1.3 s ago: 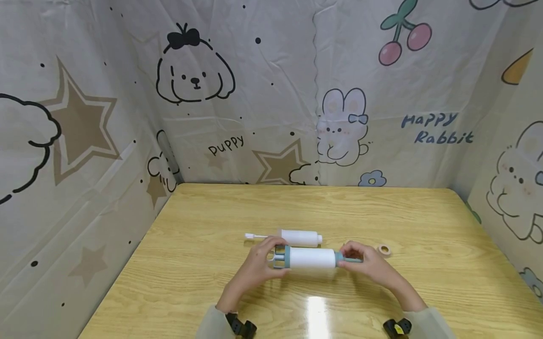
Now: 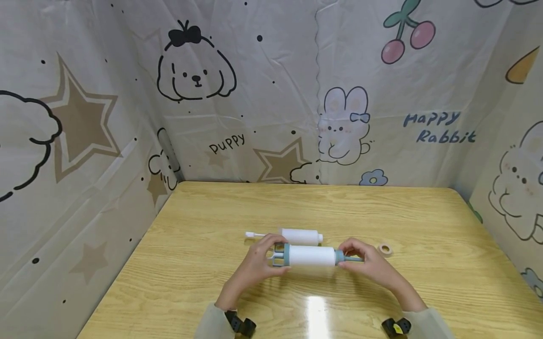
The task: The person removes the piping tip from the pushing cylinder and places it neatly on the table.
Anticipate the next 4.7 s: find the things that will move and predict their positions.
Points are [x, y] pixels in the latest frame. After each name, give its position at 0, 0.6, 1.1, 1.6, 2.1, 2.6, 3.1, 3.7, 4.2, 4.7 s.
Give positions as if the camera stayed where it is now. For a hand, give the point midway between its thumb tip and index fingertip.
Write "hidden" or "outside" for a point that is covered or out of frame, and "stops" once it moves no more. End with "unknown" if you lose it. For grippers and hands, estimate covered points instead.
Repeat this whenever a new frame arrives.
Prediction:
white piping cylinder with teal plunger: [306, 256] [306, 255] [306, 256] [305, 257] [298, 260] [297, 264] stops
teal piping tip: [353, 259] [353, 258] [352, 258] [351, 259] [351, 259] [351, 260] [351, 260] [350, 260] [350, 260] [340, 261]
left hand: [288, 253] [288, 252] [287, 253] [286, 253] [282, 256] [281, 260] [282, 261] [281, 261] [282, 252] [295, 253]

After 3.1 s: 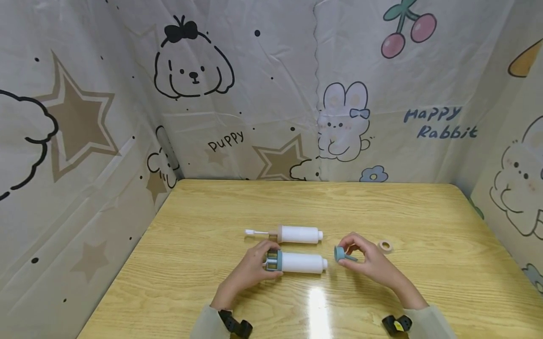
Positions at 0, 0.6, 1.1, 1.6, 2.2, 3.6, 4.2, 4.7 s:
teal piping tip: [350, 257] [350, 257] [349, 258] [339, 259] [324, 260] [319, 259] [305, 261] [304, 260]
teal coupler ring: [339, 253] [338, 253] [338, 253] [328, 255] [314, 257] stops
left hand: [281, 258] [281, 259] [282, 250] [295, 251] [309, 255] stops

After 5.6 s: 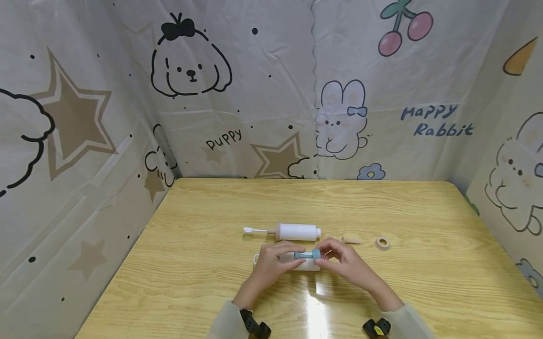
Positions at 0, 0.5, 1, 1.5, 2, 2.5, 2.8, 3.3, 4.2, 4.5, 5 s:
teal piping tip: [303, 255] [302, 254] [312, 253] [326, 255] [341, 258] [354, 260] [358, 262] [360, 263] [366, 267] [367, 269] [364, 273]
teal coupler ring: [316, 254] [326, 254] [341, 254] [357, 255] [373, 257] [389, 260] [392, 261] [395, 265] stops
left hand: [304, 253] [303, 253] [312, 251] [327, 254] [341, 256] [353, 258] [357, 259] [359, 261] [364, 264] [367, 266] [363, 270]
right hand: [313, 253] [323, 253] [338, 252] [353, 253] [368, 255] [384, 257] [387, 258] [389, 265] stops

